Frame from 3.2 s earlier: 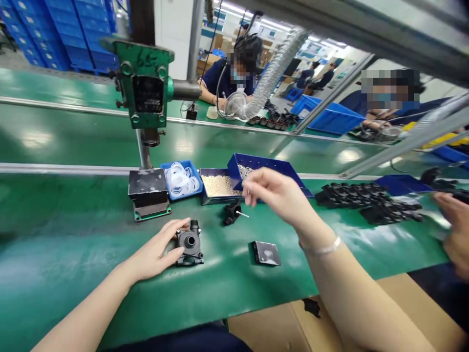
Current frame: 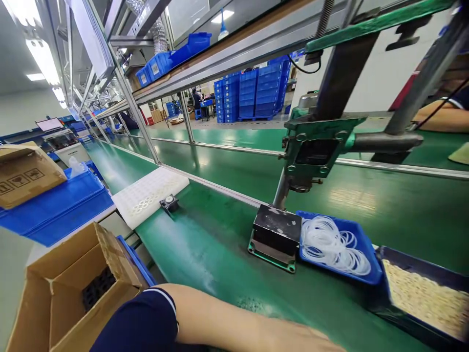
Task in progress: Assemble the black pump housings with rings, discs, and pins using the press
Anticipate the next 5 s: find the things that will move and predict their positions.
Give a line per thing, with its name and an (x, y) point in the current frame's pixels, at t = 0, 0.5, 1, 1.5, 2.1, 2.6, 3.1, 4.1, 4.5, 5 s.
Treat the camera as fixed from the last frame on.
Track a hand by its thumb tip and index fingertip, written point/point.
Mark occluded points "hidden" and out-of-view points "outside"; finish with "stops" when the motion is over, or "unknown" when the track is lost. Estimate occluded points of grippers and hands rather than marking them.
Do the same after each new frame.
black housing base with white disc: (170, 203) (172, 202) (252, 284) (299, 323) (301, 328) stops
black pump cover with pin: outside outside outside outside outside (413, 338) (412, 342) (401, 336) (434, 344) (366, 325)
black metal press block: (277, 230) (277, 230) (277, 230) (277, 230) (277, 230) (276, 215) (271, 211) (280, 212) (271, 214) (271, 214)

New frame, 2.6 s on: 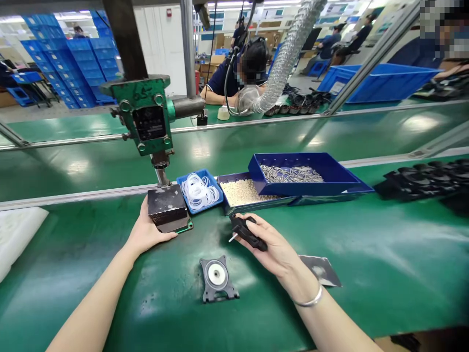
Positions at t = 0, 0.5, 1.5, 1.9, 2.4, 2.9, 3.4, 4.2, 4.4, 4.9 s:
black housing base with white disc: (217, 279) (217, 279) (217, 279) (217, 279) (217, 279) (218, 286) (214, 290) stops
black pump cover with pin: (246, 232) (246, 233) (243, 234) (250, 227) (235, 248) (218, 273) (219, 277) stops
left hand: (176, 232)/(157, 197) (166, 221)/(154, 200) (166, 212)/(152, 188) (163, 213)/(140, 179) (224, 303)/(209, 248) (224, 308)/(202, 244) (225, 311)/(204, 248) (226, 314)/(206, 250) (227, 317)/(206, 250) (227, 312)/(207, 250)
right hand: (247, 223)/(245, 219) (251, 227)/(245, 223) (249, 227)/(246, 223) (260, 219)/(250, 215) (240, 240)/(233, 232) (221, 280)/(215, 267) (218, 286)/(213, 276) stops

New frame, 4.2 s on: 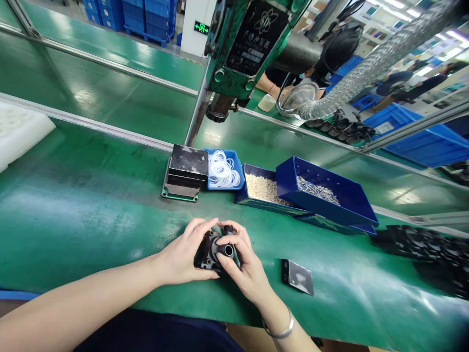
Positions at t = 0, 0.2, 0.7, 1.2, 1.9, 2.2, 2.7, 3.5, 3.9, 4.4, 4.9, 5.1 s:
black housing base with white disc: (210, 253) (212, 254) (213, 254) (215, 257) (188, 160) (190, 153) (195, 150) (222, 245) (221, 250) stops
black pump cover with pin: (222, 247) (224, 248) (225, 246) (225, 248) (194, 140) (195, 135) (201, 131) (227, 237) stops
press lever with red knob: outside outside outside outside hidden hidden (412, 62) hidden hidden hidden hidden hidden
small silver screws: hidden hidden hidden hidden hidden hidden hidden hidden (320, 167) (322, 164) (249, 212) hidden
left hand: (216, 277)/(219, 220) (216, 279)/(218, 220) (217, 276)/(220, 221) (215, 272)/(225, 239) (191, 170)/(190, 134) (193, 161)/(192, 128) (197, 156)/(192, 122) (209, 248)/(222, 231) (209, 247)/(220, 215) (267, 204)/(262, 186) (252, 220)/(242, 208) (227, 211)/(217, 207)
right hand: (220, 255)/(218, 247) (220, 256)/(217, 247) (220, 255)/(218, 245) (221, 252)/(229, 222) unknown

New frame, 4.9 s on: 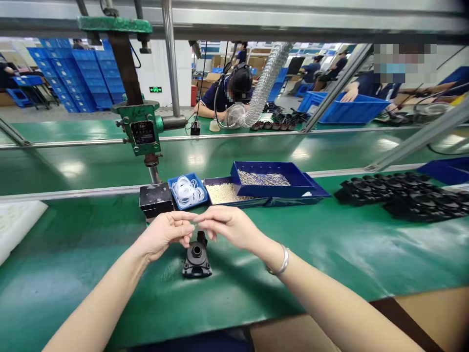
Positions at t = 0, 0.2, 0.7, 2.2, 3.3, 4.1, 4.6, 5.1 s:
left hand: (196, 227)/(196, 222) (185, 227)/(183, 227) (185, 245)/(190, 239) (185, 268)/(191, 268) (188, 273)/(188, 243) (196, 265)/(194, 233) (200, 272)/(195, 235) (201, 273)/(193, 233)
right hand: (201, 223)/(196, 223) (213, 216)/(206, 215) (217, 233)/(221, 237) (208, 241)/(212, 240) (241, 202)/(236, 187) (246, 166)/(257, 169) (222, 242)/(231, 243) (218, 259)/(210, 256)

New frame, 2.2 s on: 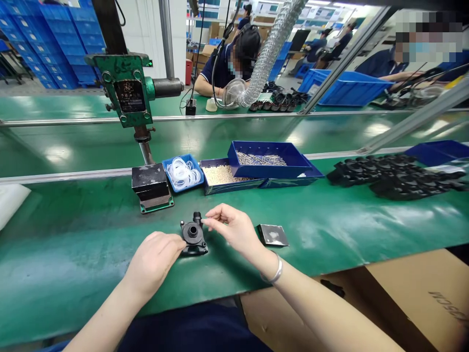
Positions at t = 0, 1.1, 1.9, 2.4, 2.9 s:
left hand: (181, 247)/(186, 247) (184, 251)/(183, 223) (191, 244)/(188, 213) (195, 250)/(190, 215) (196, 251)/(188, 214)
right hand: (203, 221)/(208, 220) (238, 181)/(233, 166) (244, 145)/(254, 149) (218, 221)/(227, 222) (213, 238)/(205, 235)

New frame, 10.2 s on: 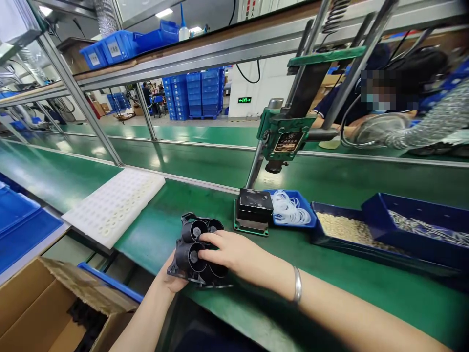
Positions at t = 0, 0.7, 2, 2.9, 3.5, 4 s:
bunch of black housing bases: (202, 252) (201, 244) (218, 246) (182, 234) stops
black housing base: hidden hidden hidden hidden (197, 222) (208, 214)
left hand: (191, 242)/(196, 240) (163, 245)/(162, 238) (208, 253)/(213, 238) (178, 238)/(190, 248) (170, 236)/(181, 216) (171, 234)/(184, 216)
right hand: (217, 255)/(198, 255) (207, 241)/(197, 247) (212, 254)/(213, 245) (226, 237)/(221, 243) (208, 222)/(196, 223) (211, 223)/(211, 221)

